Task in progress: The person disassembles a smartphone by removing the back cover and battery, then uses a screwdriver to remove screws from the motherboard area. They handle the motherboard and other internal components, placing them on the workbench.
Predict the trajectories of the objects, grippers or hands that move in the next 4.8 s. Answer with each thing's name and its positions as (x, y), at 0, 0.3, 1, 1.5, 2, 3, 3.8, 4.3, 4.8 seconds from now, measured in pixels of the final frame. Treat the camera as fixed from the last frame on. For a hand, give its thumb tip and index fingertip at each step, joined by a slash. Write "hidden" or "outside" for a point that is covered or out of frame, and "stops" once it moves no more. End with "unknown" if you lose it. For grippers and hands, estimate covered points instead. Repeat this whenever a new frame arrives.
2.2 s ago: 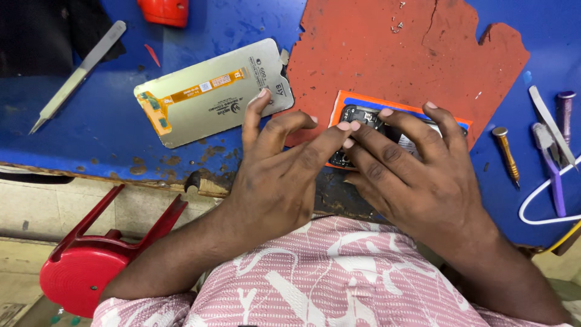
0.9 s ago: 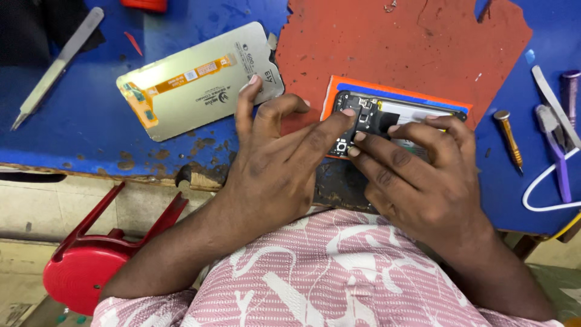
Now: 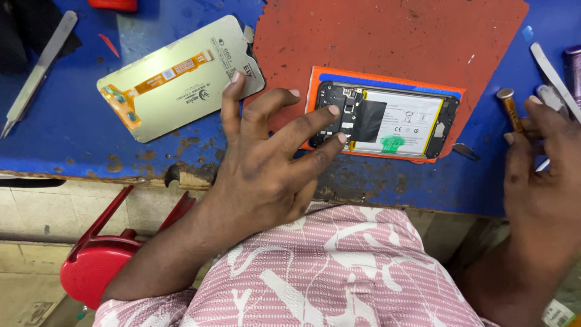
gold precision screwdriver: (514, 116) (507, 105) (484, 66) (458, 21) (406, 49) (411, 48) (323, 109) (344, 105) (354, 98)
opened smartphone with exposed battery: (385, 120) (386, 120) (381, 121) (386, 122) (383, 120) (385, 121) (366, 136) (369, 133) (364, 134)
right hand: (518, 142)/(535, 118) (537, 127)/(553, 121) outside (440, 28)/outside (396, 54)/(456, 12) (399, 55)/(461, 15) (348, 108)/(372, 101) (335, 96)/(366, 75) (337, 102)/(351, 88)

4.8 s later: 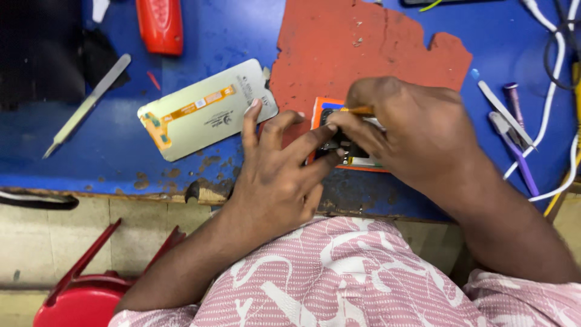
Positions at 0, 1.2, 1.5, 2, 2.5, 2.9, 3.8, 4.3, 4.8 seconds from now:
gold precision screwdriver: (360, 111) (346, 117) (344, 118) (459, 14) (417, 17) (402, 116) (373, 159) (390, 174) (380, 176)
opened smartphone with exposed battery: (359, 150) (353, 154) (342, 155) (371, 139) (373, 141) (362, 145) (366, 132) (367, 139) (368, 138)
left hand: (317, 181)/(337, 159) (316, 181)/(337, 161) (318, 179)/(336, 162) (318, 182)/(336, 154) (312, 169)/(326, 145) (314, 154)/(308, 132) (311, 152)/(307, 150) (329, 167)/(332, 114) (327, 161)/(334, 112)
right hand: (339, 123)/(350, 112) (338, 124)/(337, 108) (330, 122)/(337, 105) (432, 36)/outside (399, 31)/outside (380, 120)/(433, 96) (353, 161)/(388, 154) (378, 173)/(406, 167) (370, 173)/(391, 175)

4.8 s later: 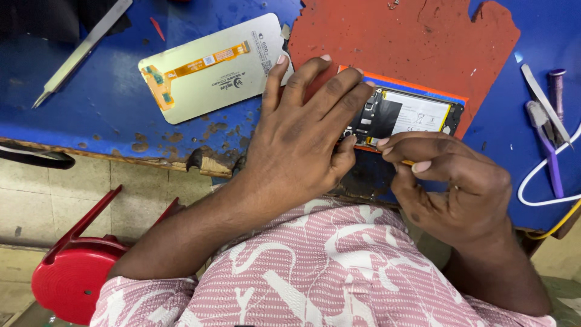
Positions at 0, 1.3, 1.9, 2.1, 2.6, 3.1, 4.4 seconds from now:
gold precision screwdriver: (409, 163) (379, 153) (381, 159) (379, 158) (373, 155) hidden (474, 7)
left hand: (348, 142)/(365, 85) (350, 141)/(363, 85) (349, 143)/(366, 85) (348, 144)/(364, 87) (350, 143)/(365, 85) (349, 142)/(363, 86) (357, 152)/(360, 110)
right hand: (396, 159)/(424, 161) (374, 179)/(389, 167) (375, 186)/(381, 173) (374, 178)/(385, 168) (380, 180)/(376, 163) (370, 169)/(368, 158) (481, 36)/(532, 4)

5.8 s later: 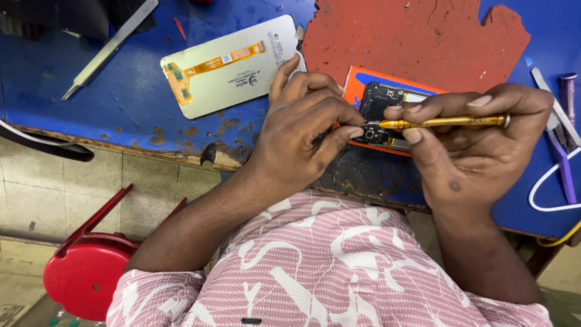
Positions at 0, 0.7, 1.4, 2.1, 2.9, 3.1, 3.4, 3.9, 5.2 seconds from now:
gold precision screwdriver: (440, 122) (452, 130) (421, 143) hidden hidden hidden hidden hidden hidden
opened smartphone with exposed battery: (410, 107) (410, 107) (410, 107) (422, 108) (438, 104) (443, 103) (443, 107) (439, 107) (422, 128)
left hand: (358, 134)/(354, 125) (356, 128)/(350, 122) (356, 130)/(348, 125) (348, 125)/(348, 120) (344, 122)/(350, 117) (342, 122)/(348, 118) (342, 122)/(346, 118) (339, 122)/(344, 117) (338, 117)/(342, 115)
right hand: (415, 125)/(475, 113) (430, 130)/(485, 126) (398, 134)/(432, 131) (379, 144)/(394, 132) (377, 138)/(377, 119) (380, 138)/(372, 108) (381, 143)/(371, 114) (375, 134)/(377, 108) unknown

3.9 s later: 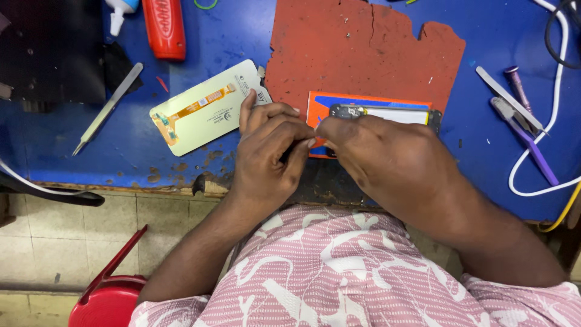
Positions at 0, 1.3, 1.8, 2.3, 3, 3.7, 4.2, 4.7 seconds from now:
gold precision screwdriver: hidden hidden hidden hidden (388, 148) (371, 154) (397, 155) (372, 169)
opened smartphone with exposed battery: (383, 117) (381, 136) stops

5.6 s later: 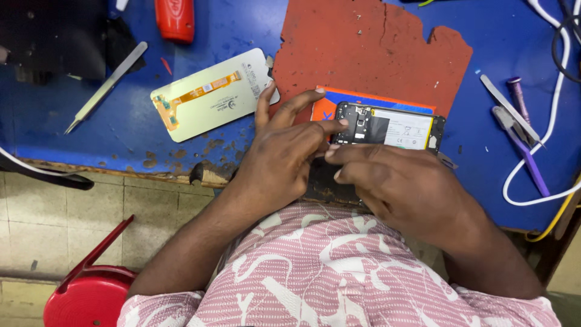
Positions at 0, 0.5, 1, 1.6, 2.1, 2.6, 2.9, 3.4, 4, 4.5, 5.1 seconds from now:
gold precision screwdriver: hidden hidden hidden hidden hidden (393, 155) (390, 160) (376, 161) (375, 160) (369, 159) (379, 160)
opened smartphone with exposed battery: (389, 130) (394, 132) (395, 130) (397, 133) (397, 133) (397, 131) (403, 133) stops
left hand: (312, 147)/(338, 134) (307, 149)/(334, 135) (313, 149)/(338, 139) (314, 151)/(335, 142) (313, 151)/(336, 140) (320, 149)/(331, 145) (327, 149)/(326, 146) stops
right hand: (345, 175)/(353, 158) (346, 179)/(351, 162) (348, 178)/(349, 163) (346, 179)/(338, 161) (346, 183)/(332, 164) (360, 160)/(382, 135) (365, 162)/(406, 148) (361, 164)/(391, 155) (360, 163)/(396, 155) stops

